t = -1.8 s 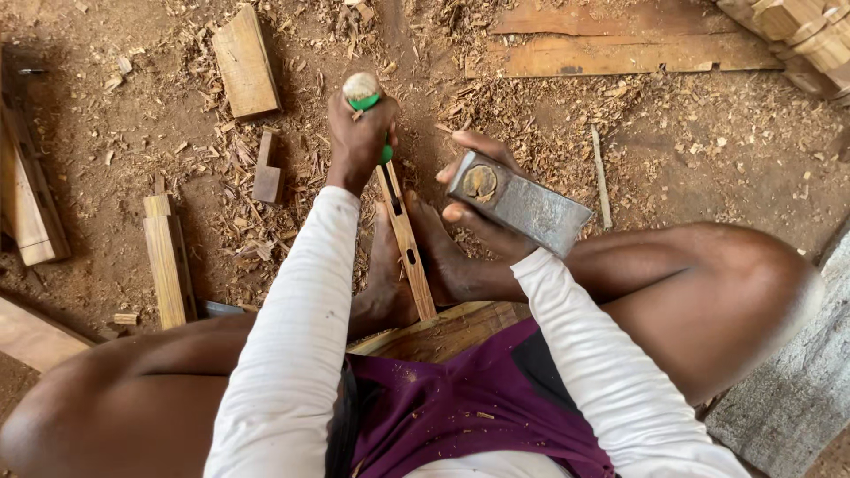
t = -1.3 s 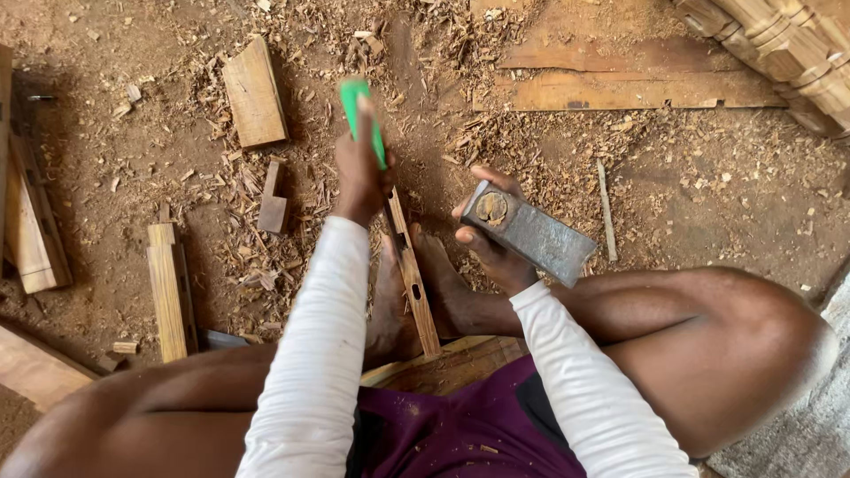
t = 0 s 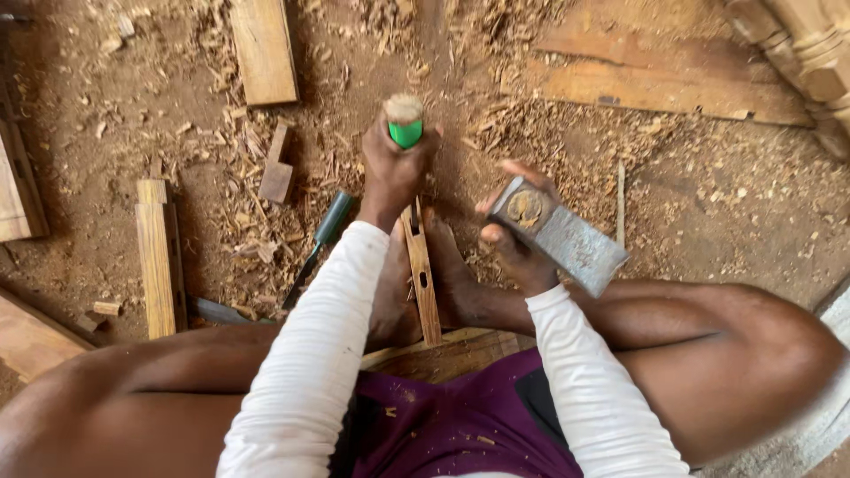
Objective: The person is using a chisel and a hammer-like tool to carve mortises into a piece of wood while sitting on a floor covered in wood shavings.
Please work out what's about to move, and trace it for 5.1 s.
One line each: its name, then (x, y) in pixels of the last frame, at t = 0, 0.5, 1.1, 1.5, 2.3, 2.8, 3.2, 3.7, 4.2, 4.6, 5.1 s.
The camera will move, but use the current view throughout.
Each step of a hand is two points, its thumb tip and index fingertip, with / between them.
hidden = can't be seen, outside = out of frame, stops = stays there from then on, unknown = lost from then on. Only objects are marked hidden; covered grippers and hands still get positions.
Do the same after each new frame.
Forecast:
steel adze hammer with long handle: (558, 235) (568, 219) (569, 254) (579, 256) (578, 268) (580, 267) (579, 270) (585, 277) outside (522, 417) (476, 341)
bright green-handled chisel: (405, 135) (404, 161) (410, 185) (400, 175) (400, 280) (396, 275) (427, 269) (413, 255) (421, 288) hidden hidden
left hand: (440, 132)/(431, 129) (462, 154)/(444, 156) (417, 187)/(389, 180) (408, 182)/(382, 172) (448, 250)/(427, 263) (442, 252)/(424, 267) (470, 249)/(457, 255) (454, 245)/(407, 235) (461, 273)/(418, 271) (450, 275)/(406, 243) (446, 277)/(430, 249)
right hand: (485, 236)/(509, 165) (491, 212)/(502, 183) (488, 245)/(516, 185) (503, 248)/(525, 187) (500, 262)/(525, 196) (501, 260)/(527, 198) (501, 263)/(528, 198) (503, 259)/(537, 200) (541, 468)/(581, 296) (469, 452)/(454, 330) (432, 400)/(421, 333)

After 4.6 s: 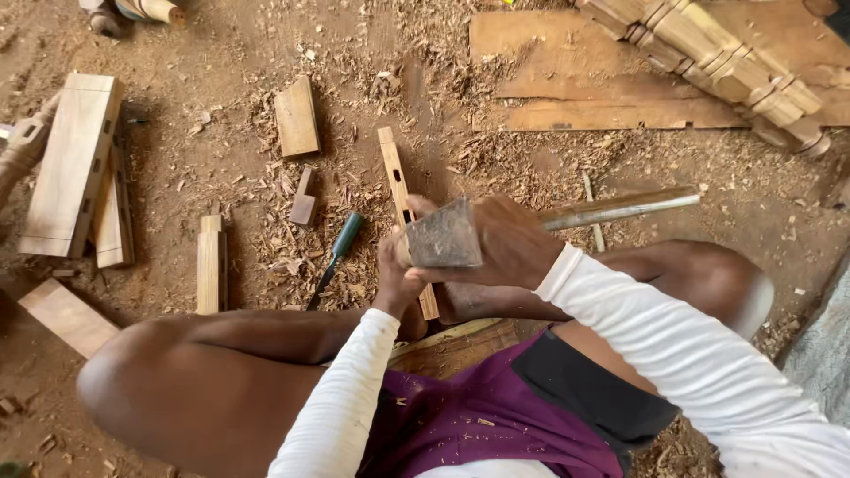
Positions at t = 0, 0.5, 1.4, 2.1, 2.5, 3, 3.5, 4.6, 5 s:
steel adze hammer with long handle: (445, 235) (432, 233) (547, 203) (547, 199) (544, 198) (548, 198) (533, 176) (451, 180) (430, 219)
bright green-handled chisel: hidden hidden (374, 256) (379, 238) (413, 225) (392, 230) (408, 245) hidden hidden
left hand: (439, 256)/(400, 224) (436, 258)/(421, 234) (416, 243)/(407, 240) (412, 220)/(403, 232) (442, 208)/(429, 218) (427, 215)/(416, 223) (442, 231)/(429, 229) (423, 246)/(406, 221) (408, 232)/(423, 217)
right hand: (411, 256)/(397, 176) (402, 273)/(396, 235) (492, 190)/(504, 158) (492, 186)/(502, 161) (491, 185)/(499, 160) (495, 186)/(502, 160) (445, 235)/(448, 144) (398, 262)/(396, 194) (404, 260)/(404, 231)

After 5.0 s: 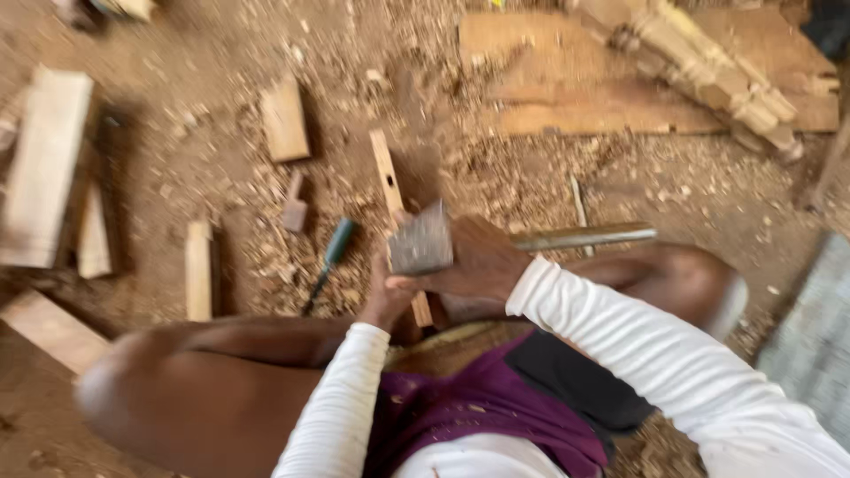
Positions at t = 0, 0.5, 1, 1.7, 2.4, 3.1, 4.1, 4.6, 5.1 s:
steel adze hammer with long handle: (425, 242) (484, 237) (486, 240) (513, 235) (515, 231) (514, 230) (507, 230) (424, 261) (407, 246)
bright green-handled chisel: hidden hidden (396, 230) (390, 262) (376, 233) (370, 231) (402, 250) hidden hidden
left hand: (402, 249)/(416, 234) (439, 268)/(430, 249) (408, 216)/(408, 223) (426, 254)/(403, 248) (410, 220)/(396, 226) (402, 216)/(389, 220) (433, 247)/(400, 227) (398, 254)/(403, 247) (389, 241)/(406, 229)
right hand: (401, 282)/(401, 253) (393, 294)/(389, 282) (423, 279)/(414, 214) (450, 240)/(456, 198) (454, 232)/(461, 197) (453, 231)/(460, 195) (430, 258)/(433, 199) (402, 288)/(396, 237) (389, 283)/(379, 234)

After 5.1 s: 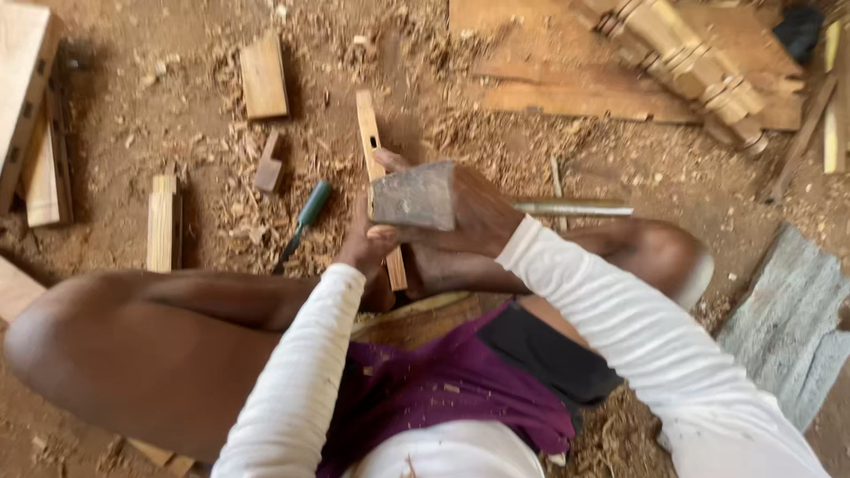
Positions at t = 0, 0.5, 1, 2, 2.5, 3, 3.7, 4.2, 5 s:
steel adze hammer with long handle: (414, 198) (417, 202) (477, 170) (560, 179) (561, 174) (445, 190) (578, 177) (488, 191) (528, 154)
bright green-handled chisel: hidden hidden (415, 277) (378, 188) (385, 188) (384, 199) (382, 215) (417, 281) (337, 152)
left hand: (382, 197)/(399, 187) (393, 227)/(383, 182) (431, 268)/(428, 261) (415, 188)/(403, 188) (416, 193)/(398, 163) (415, 206)/(412, 166) (413, 223)/(406, 206) (436, 283)/(427, 274) (354, 158)/(344, 142)
right hand: (392, 236)/(384, 181) (385, 241)/(376, 190) (409, 199)/(420, 110) (448, 201)/(474, 97) (448, 193)/(476, 96) (409, 217)/(407, 134) (403, 232)/(393, 154) (414, 208)/(413, 136) (480, 138)/(482, 117)

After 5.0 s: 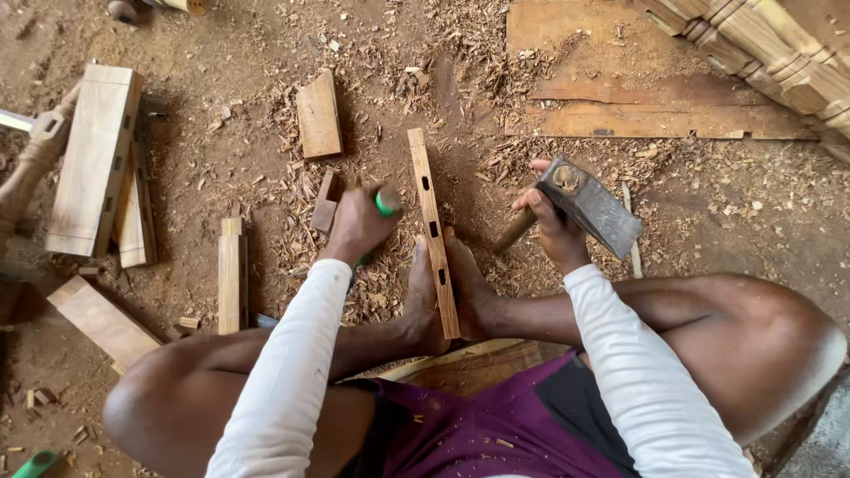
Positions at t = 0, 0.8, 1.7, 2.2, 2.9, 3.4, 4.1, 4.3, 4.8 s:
steel adze hammer with long handle: (587, 206) (587, 201) (585, 202) (583, 200) (575, 201) (573, 202) (565, 208) (551, 235) (460, 263)
bright green-handled chisel: (384, 204) (339, 209) (341, 218) stops
dark teal-handled chisel: hidden (364, 220) (409, 241) (427, 228) (406, 250) (406, 251) (427, 269) (434, 269) hidden
left hand: (400, 210)/(390, 192) (366, 231)/(359, 217) (435, 233)/(424, 237) (443, 233)/(431, 213) (437, 235)/(422, 241) (435, 236)/(422, 242) (455, 252)/(441, 253) (458, 257)/(445, 252) (448, 263)/(444, 245)
right hand: (531, 193)/(534, 164) (530, 187)/(535, 159) (526, 191)/(533, 161) (521, 190)/(527, 160) (511, 194)/(521, 162) (511, 195)/(521, 161) (501, 202)/(519, 161) (466, 251)/(483, 173) (439, 281)/(433, 228)

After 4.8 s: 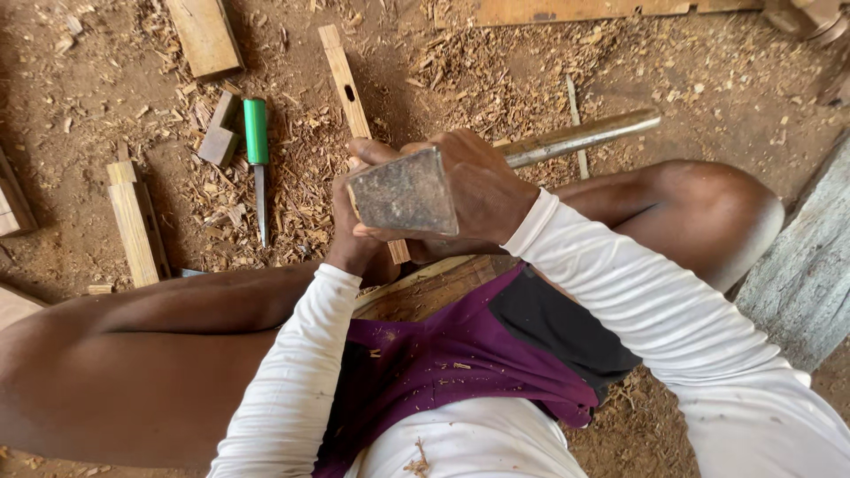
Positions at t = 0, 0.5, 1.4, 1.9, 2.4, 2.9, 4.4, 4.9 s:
steel adze hammer with long handle: (402, 194) (387, 165) (450, 185) (575, 195) (469, 146) (509, 96) (483, 116) (377, 184)
dark teal-handled chisel: hidden hidden hidden (388, 172) (409, 235) (336, 183) (373, 196) hidden
left hand: (393, 197)/(387, 177) (349, 161)/(372, 152) (403, 191)/(380, 146) (409, 192)/(385, 161) (424, 219)/(414, 222) (369, 159)/(360, 175) (405, 176)/(389, 183) (393, 186)/(379, 171)
right hand: (382, 218)/(366, 155) (376, 210)/(353, 127) (375, 231)/(355, 162) (380, 219)/(374, 166) (398, 170)/(397, 113) (441, 98)/(445, 48) (404, 129)/(416, 46) (374, 216)/(367, 138)

